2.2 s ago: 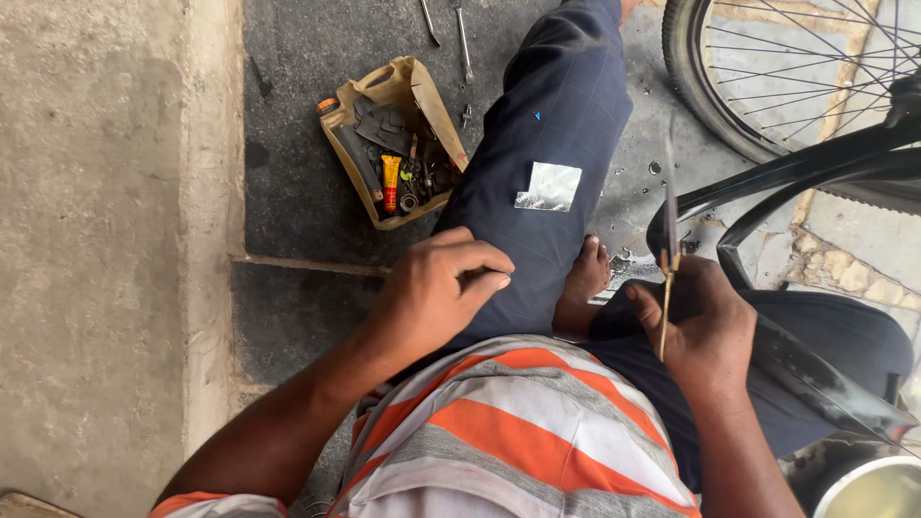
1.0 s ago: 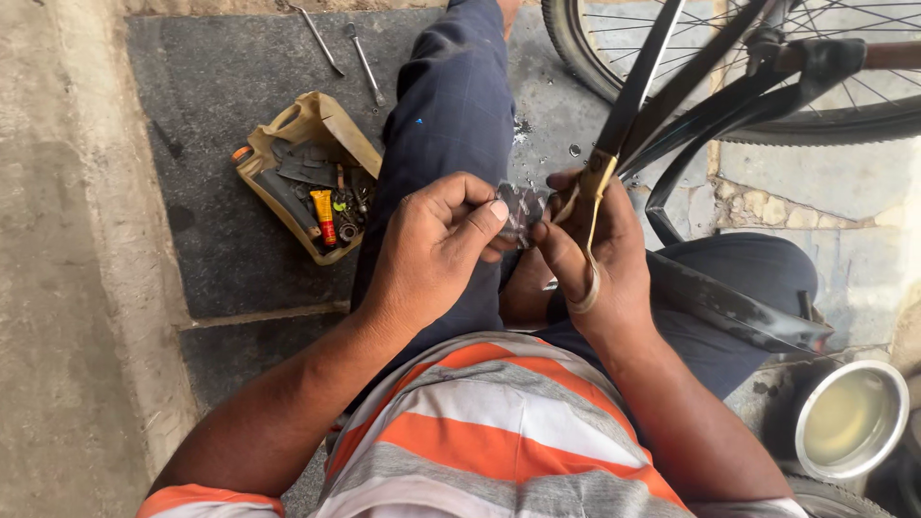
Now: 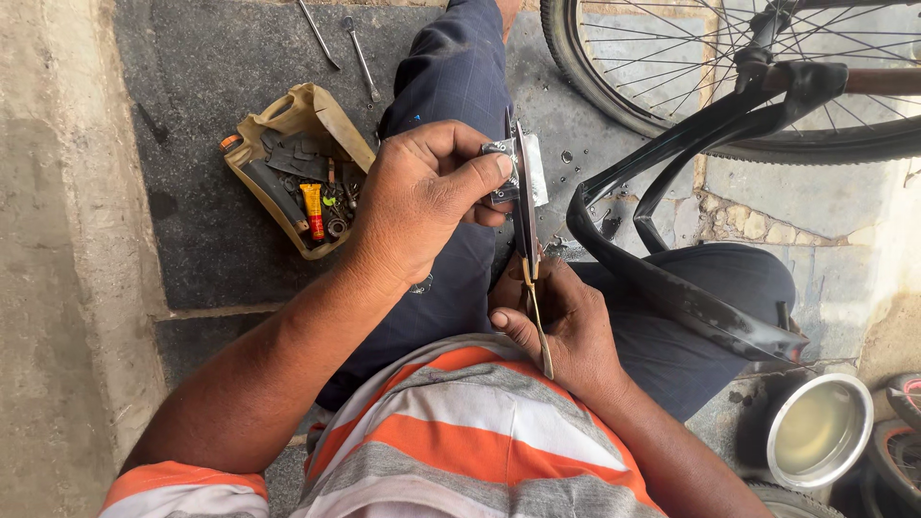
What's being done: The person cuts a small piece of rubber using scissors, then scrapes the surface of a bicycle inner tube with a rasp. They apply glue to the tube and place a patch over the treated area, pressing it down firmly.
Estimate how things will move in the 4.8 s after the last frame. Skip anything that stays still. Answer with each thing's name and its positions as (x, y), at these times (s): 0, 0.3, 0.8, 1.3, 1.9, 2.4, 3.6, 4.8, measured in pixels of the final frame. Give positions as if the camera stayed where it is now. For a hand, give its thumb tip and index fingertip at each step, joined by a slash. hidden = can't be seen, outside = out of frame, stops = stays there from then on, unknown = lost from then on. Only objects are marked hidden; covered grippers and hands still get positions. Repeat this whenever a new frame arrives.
brass-handled scissors: (530, 262) (524, 259) (522, 259) (524, 255) (523, 259) (522, 260) (520, 255) (580, 232)
foil-backed rubber patch sheet: (517, 170) (512, 167) (509, 169) (510, 163) (522, 180) (521, 197) (512, 194) (353, 126)
left hand: (498, 160)/(500, 162) (498, 158)/(499, 161) (496, 160)/(498, 159) (494, 152)/(498, 160) (503, 178)/(501, 182) (505, 189)/(503, 198) (502, 167)/(501, 187) (344, 114)/(352, 126)
right hand: (486, 318)/(508, 290) (487, 318)/(507, 294) (485, 315)/(504, 292) (489, 305)/(511, 293) (487, 321)/(503, 286) (487, 315)/(501, 272) (486, 308)/(505, 294) (533, 285)/(551, 257)

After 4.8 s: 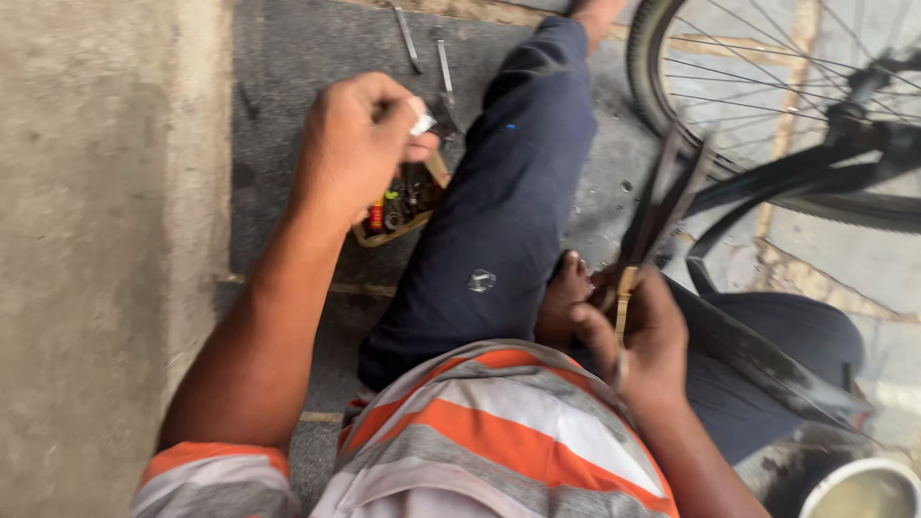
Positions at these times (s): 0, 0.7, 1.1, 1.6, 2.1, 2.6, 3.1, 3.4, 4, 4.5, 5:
brass-handled scissors: (633, 266) (572, 262) (579, 263) (629, 264) (583, 255) (630, 252) (586, 249) (594, 254) (593, 261) (581, 243) (648, 193)
small black rubber piece: hidden (512, 178) (526, 181) (544, 184) (546, 181) (549, 179) hidden hidden hidden hidden hidden
left hand: (416, 110)/(421, 123) (510, 188)/(516, 166) (549, 216)/(551, 214) (538, 189)/(531, 179) (560, 204)/(563, 204) (542, 182)/(538, 172) (557, 196)/(562, 194) (558, 208)/(563, 205) (563, 186)/(557, 165) (563, 192)/(562, 192) (575, 203)/(572, 192)
right hand: (574, 311)/(597, 286) (558, 302)/(593, 271) (550, 300)/(595, 277) (592, 304)/(638, 267) (553, 291)/(598, 268) (595, 293)/(635, 256) (564, 282)/(606, 254) (576, 286)/(619, 254) (567, 296)/(609, 268) (552, 280)/(592, 260) (606, 230)/(656, 208)

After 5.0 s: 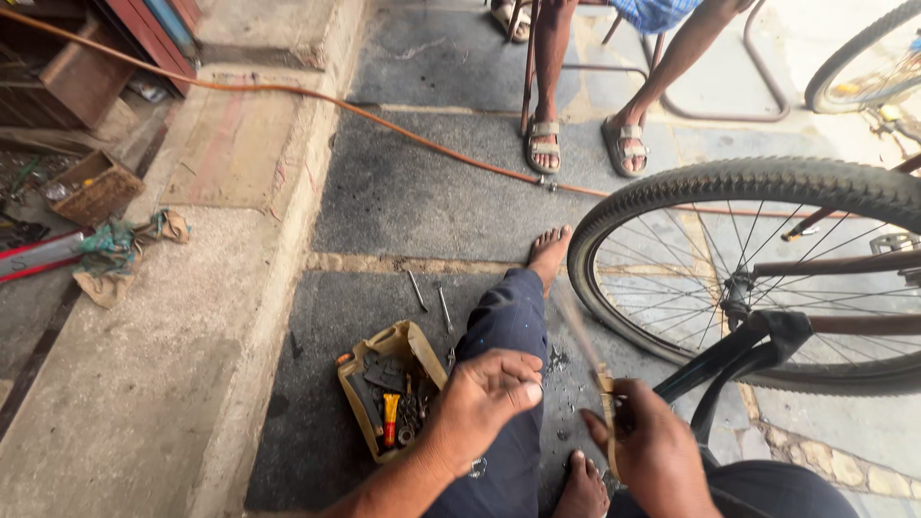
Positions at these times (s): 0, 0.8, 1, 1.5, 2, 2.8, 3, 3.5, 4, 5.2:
brass-handled scissors: (603, 381) (574, 413) (565, 395) (608, 331) (431, 387) (417, 395) (410, 391) (412, 402) stops
left hand: (539, 392)/(535, 383) (478, 472)/(468, 442) (474, 479)/(471, 466) (452, 432)/(476, 415) (423, 382)/(444, 392) (431, 393)/(429, 417) (422, 387)/(413, 403) (407, 387)/(402, 403) (353, 420)/(365, 406) (395, 367)/(395, 358)
right hand: (581, 416)/(614, 393) (567, 458)/(591, 442) (556, 450)/(558, 407) (564, 353)/(569, 333) (467, 432)/(461, 398) (627, 293)/(637, 229) (574, 376)/(577, 347) (577, 445)/(582, 411) (590, 452)/(591, 430) (579, 453)/(570, 434)

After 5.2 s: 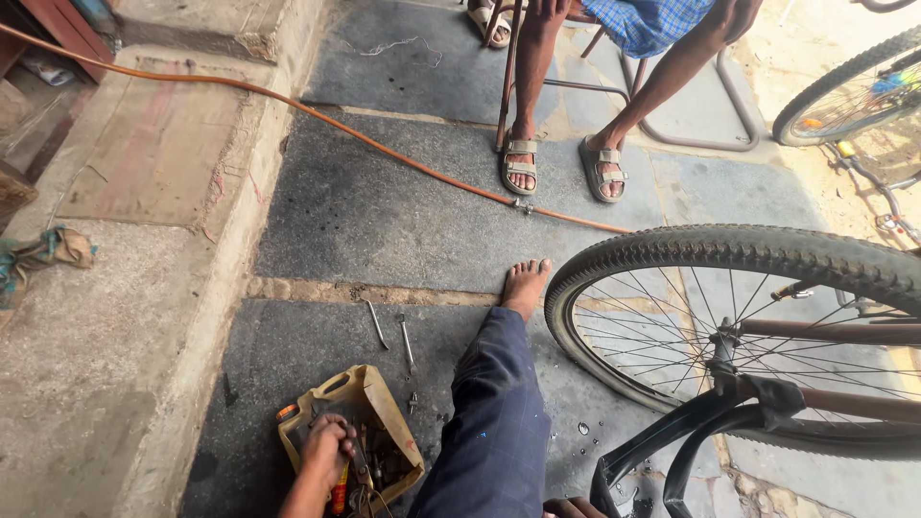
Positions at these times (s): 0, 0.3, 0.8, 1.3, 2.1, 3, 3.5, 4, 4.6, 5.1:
yellow cut-open jerrycan toolbox: (350, 439) (350, 439) (309, 446) (329, 438) (377, 361) (387, 364) stops
left hand: (349, 419)/(350, 407) (313, 422)/(324, 427) (303, 481)/(320, 446) (330, 445)/(282, 461) (384, 377)/(376, 407) (254, 514)/(278, 484) outside outside outside outside/(267, 477)
right hand: (548, 513)/(538, 489) (542, 509)/(531, 485) outside/(535, 504) outside/(512, 488) outside/(503, 500) outside outside/(448, 510) (388, 414)/(388, 408) (350, 403)/(350, 387) (360, 406)/(384, 381)

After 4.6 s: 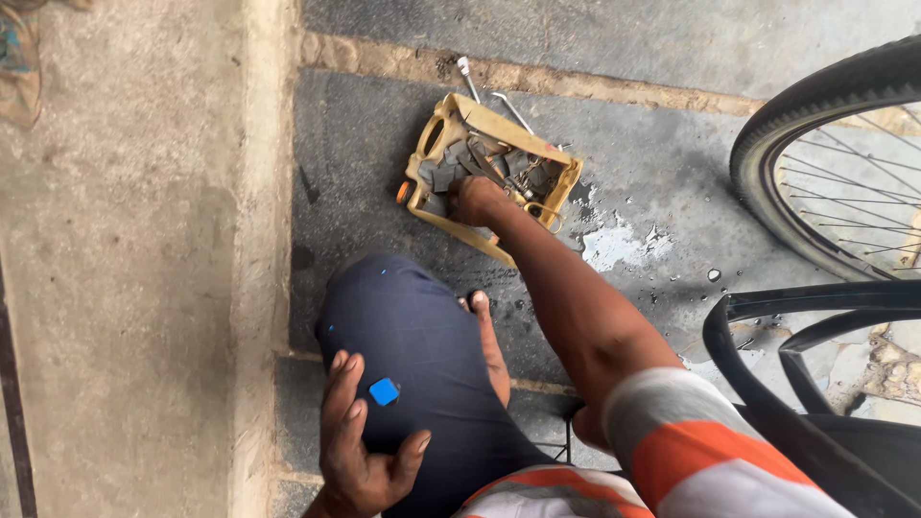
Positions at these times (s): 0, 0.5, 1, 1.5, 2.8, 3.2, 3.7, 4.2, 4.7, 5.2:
black bicycle inner tube: (792, 429) (792, 429) (792, 429) (792, 429) (836, 459) (848, 454) (872, 486) (885, 483) (872, 480) (893, 493)
dark grey rasp block: hidden (481, 210) outside hidden outside stops
left hand: (420, 431)/(356, 398) (415, 393)/(370, 353) (447, 347)/(439, 311) (720, 502)/(753, 468) outside/(810, 516) outside/(800, 505) outside outside outside outside/(866, 517)
right hand: (444, 214)/(442, 194) (462, 236)/(491, 206) outside (733, 469)/(750, 472) outside outside outside outside outside outside

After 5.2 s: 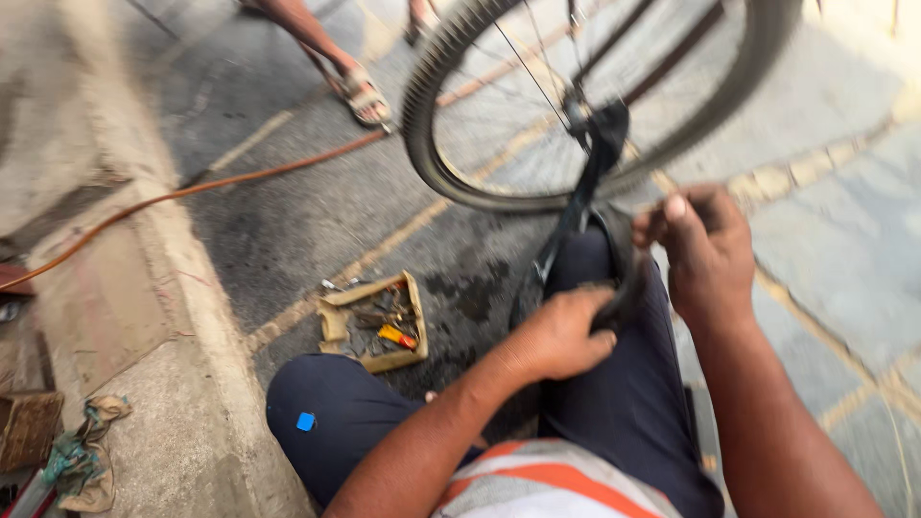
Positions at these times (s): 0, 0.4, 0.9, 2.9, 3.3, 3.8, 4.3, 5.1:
black bicycle inner tube: (626, 273) (595, 306) (613, 272) (611, 274) (621, 290) (617, 287) (607, 281) (603, 295)
dark grey rasp block: (699, 424) hidden hidden hidden (733, 386) (732, 419) (731, 461) hidden
left hand: (612, 337)/(614, 298) (548, 334)/(511, 273) (443, 295)/(452, 281) (589, 318)/(566, 299) (615, 327)/(624, 327) (612, 333)/(616, 323) (600, 355)/(605, 344) (607, 363)/(604, 337)
right hand: (677, 204)/(672, 205) (656, 209)/(645, 215) (488, 273)/(495, 278) (687, 286)/(696, 290) (710, 350)/(715, 346) (712, 325)/(709, 344) (628, 209)/(621, 185) (617, 268)/(636, 279)

